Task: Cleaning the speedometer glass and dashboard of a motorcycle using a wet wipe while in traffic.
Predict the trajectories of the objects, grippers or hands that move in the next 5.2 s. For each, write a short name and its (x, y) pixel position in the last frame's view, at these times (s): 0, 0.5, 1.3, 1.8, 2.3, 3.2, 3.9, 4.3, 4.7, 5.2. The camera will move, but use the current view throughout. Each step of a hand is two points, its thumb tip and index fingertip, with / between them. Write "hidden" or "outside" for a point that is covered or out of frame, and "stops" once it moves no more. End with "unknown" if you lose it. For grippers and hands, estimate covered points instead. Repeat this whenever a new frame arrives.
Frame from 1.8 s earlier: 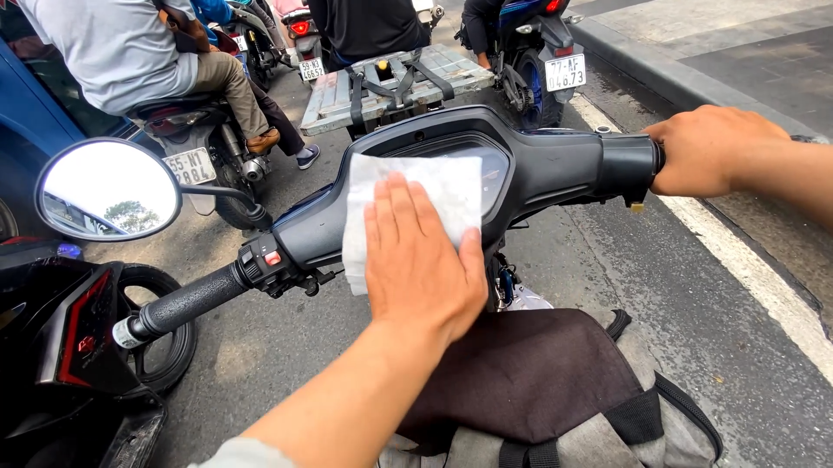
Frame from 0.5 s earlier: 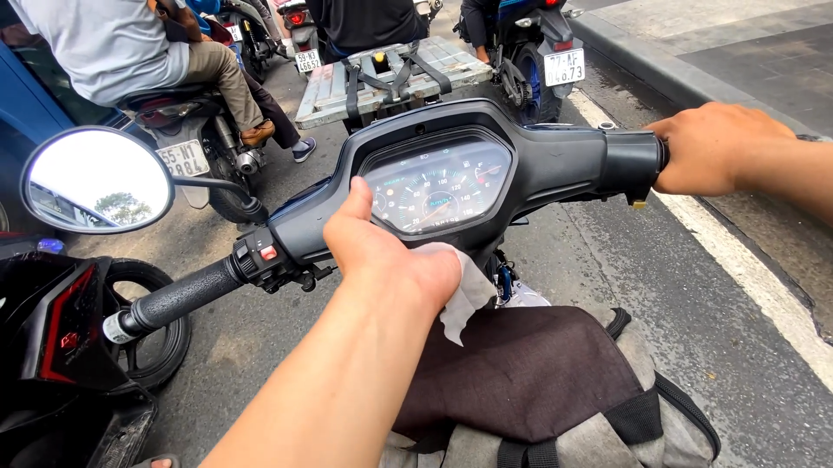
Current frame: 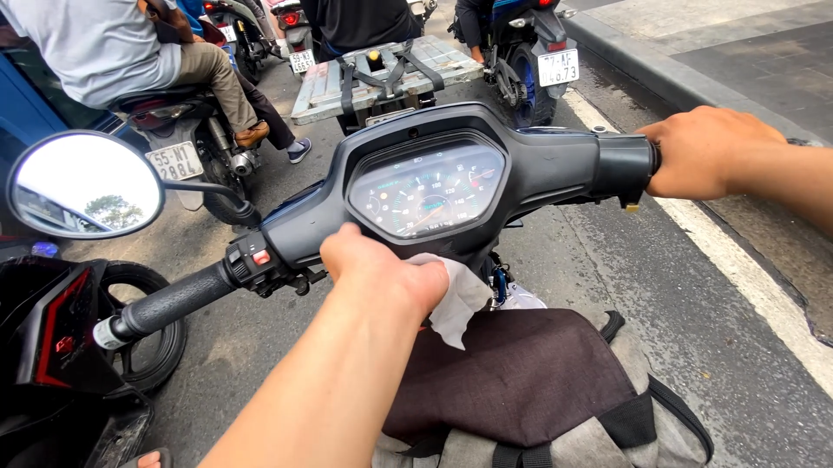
white wet wipe: (458, 296) (337, 195) (430, 175) (396, 185) (434, 183) (442, 178) (440, 170) (357, 234) (280, 320) (162, 307)
left hand: (360, 228)/(397, 196) (366, 198)/(376, 195) (470, 192)/(459, 161) (473, 156)/(421, 145) (515, 214)/(476, 161) (512, 186)/(465, 130) (501, 204)/(470, 145) (385, 285)/(405, 219) (248, 283)/(246, 276) (242, 283)/(228, 255)
right hand: (661, 192)/(639, 160) (651, 201)/(615, 153) (665, 192)/(623, 154) (661, 192)/(621, 159) (664, 187)/(621, 151) (660, 191)/(623, 159) (657, 192)/(618, 156) (658, 191)/(619, 155) (652, 199)/(618, 155) (665, 180)/(643, 148)

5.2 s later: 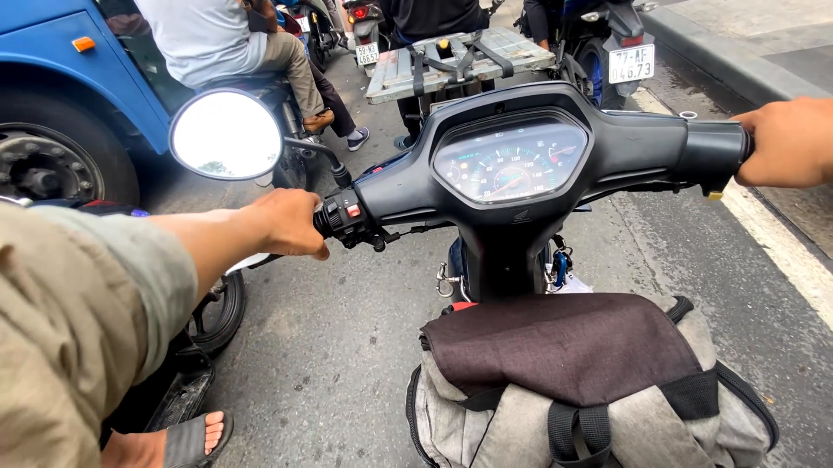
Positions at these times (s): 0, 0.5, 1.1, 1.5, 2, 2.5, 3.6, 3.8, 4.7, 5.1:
black motorcycle: (512, 190) (512, 190) (504, 196) (504, 192) (495, 195) (481, 196) (491, 203) (492, 203) (491, 221) (480, 223)
left hand: (315, 247)/(302, 221) (317, 251)/(306, 249) (311, 247)/(303, 240) (313, 244)/(303, 237) (302, 251)/(293, 243) (289, 243)/(280, 231) (319, 244)/(308, 230) (315, 251)/(310, 240) (294, 265)/(291, 256) (283, 253)/(275, 243)
right hand: (748, 181)/(724, 146) (737, 180)/(708, 137) (733, 182)/(716, 151) (727, 186)/(717, 149) (736, 184)/(713, 145) (728, 198)/(722, 169) (770, 209)/(749, 161) (773, 210)/(738, 169) (748, 200)/(734, 163) (745, 223)/(748, 193)

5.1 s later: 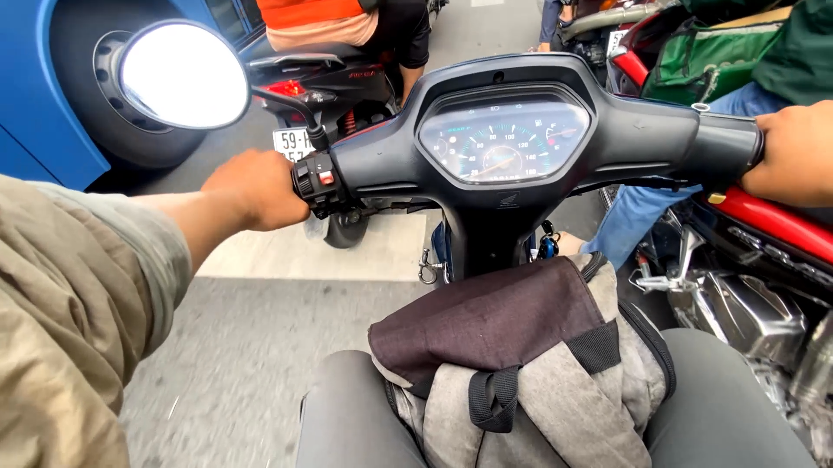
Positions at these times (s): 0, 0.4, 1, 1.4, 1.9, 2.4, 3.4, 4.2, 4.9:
white wet wipe: hidden hidden hidden hidden hidden hidden hidden (239, 195) (228, 166)
black motorcycle: (505, 172) (502, 166) (505, 172) (505, 162) (514, 165) (525, 166) (529, 153) (538, 176) (529, 162)
left hand: (297, 209)/(287, 201) (292, 208)/(282, 201) (296, 208)/(288, 200) (302, 201)/(289, 196) (306, 196)/(290, 189) (313, 194)/(303, 187) (322, 192)/(315, 186) (323, 194)/(317, 185) (318, 186)/(317, 179)
right hand: (751, 183)/(756, 153) (742, 166)/(756, 144) (733, 171)/(720, 136) (729, 165)/(725, 142) (736, 179)/(738, 151) (775, 194)/(770, 171) (774, 155)/(778, 130) (775, 163)/(787, 151) (773, 190)/(784, 170)

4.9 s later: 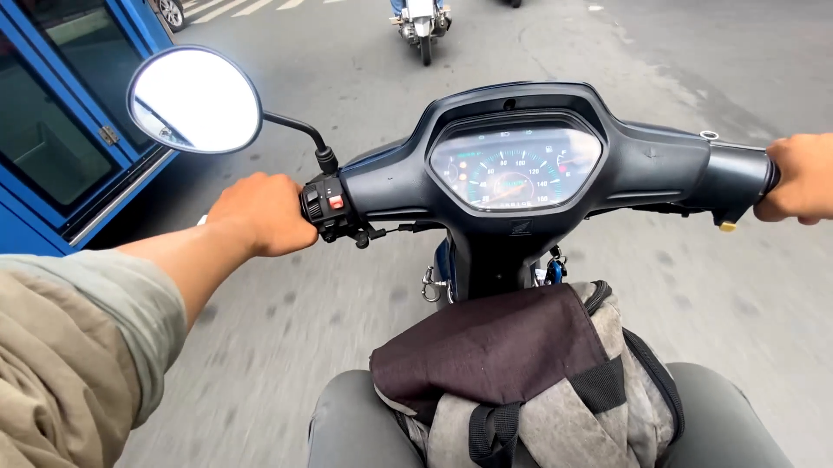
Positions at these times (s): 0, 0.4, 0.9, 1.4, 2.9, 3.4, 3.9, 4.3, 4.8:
white wet wipe: (203, 221) (211, 228) (206, 221) (215, 213) (213, 229) (215, 214) (225, 217) (217, 212) (209, 220)
black motorcycle: (517, 198) (517, 200) (518, 186) (522, 190) (529, 212) (528, 191) (530, 195) (519, 182) (510, 188)
left hand: (298, 235)/(298, 226) (303, 241)/(299, 231) (305, 232)/(298, 224) (309, 227)/(303, 220) (313, 230)/(307, 214) (322, 243)/(311, 229) (314, 227)/(308, 218) (310, 223)/(304, 216) (307, 227)/(297, 219)
right hand: (767, 214)/(776, 194) (765, 206)/(761, 181) (759, 185)/(764, 173) (756, 195)/(762, 180) (788, 204)/(801, 182) (775, 221)/(788, 203) (770, 194)/(778, 185) (756, 181)/(759, 163) (730, 183)/(730, 164)

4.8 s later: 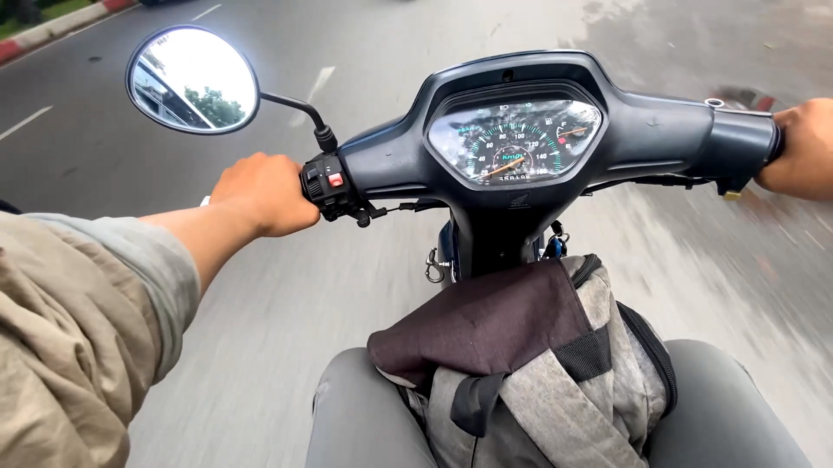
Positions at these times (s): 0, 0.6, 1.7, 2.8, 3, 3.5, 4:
white wet wipe: (206, 202) (208, 198) (206, 197) (210, 194) (210, 205) (221, 181) (210, 224)
black motorcycle: (515, 172) (516, 170) (519, 175) (522, 169) (519, 177) (539, 157) (545, 203)
left hand: (305, 210)/(295, 202) (305, 210)/(297, 202) (302, 207)/(298, 197) (310, 204)/(303, 194) (308, 206)/(301, 194) (322, 196)/(316, 184) (318, 209)/(315, 190)
right hand: (754, 167)/(755, 147) (762, 178)/(765, 165) (769, 194)/(764, 178) (755, 181)/(762, 163) (763, 177)/(771, 161) (806, 173)/(816, 153) (806, 192)/(822, 168)

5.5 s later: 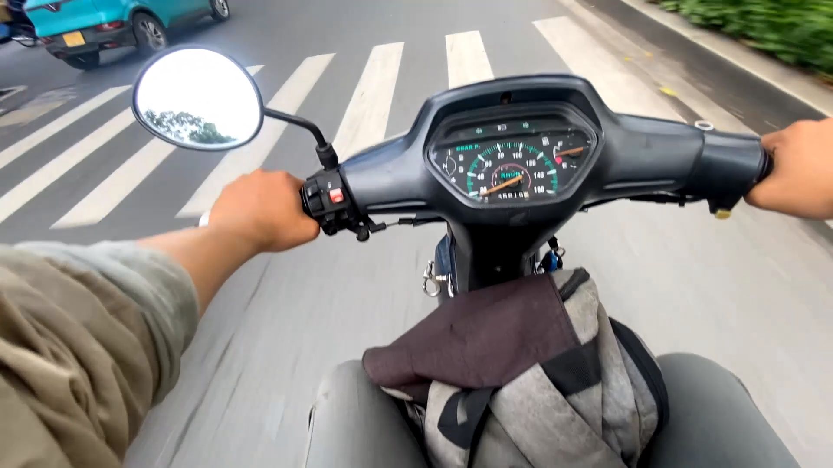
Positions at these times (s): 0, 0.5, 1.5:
white wet wipe: (204, 218) (203, 231) (196, 263)
black motorcycle: (514, 192) (505, 202) (507, 213)
right hand: (751, 196)/(760, 174) (749, 213)/(761, 196) (751, 198)/(751, 177)

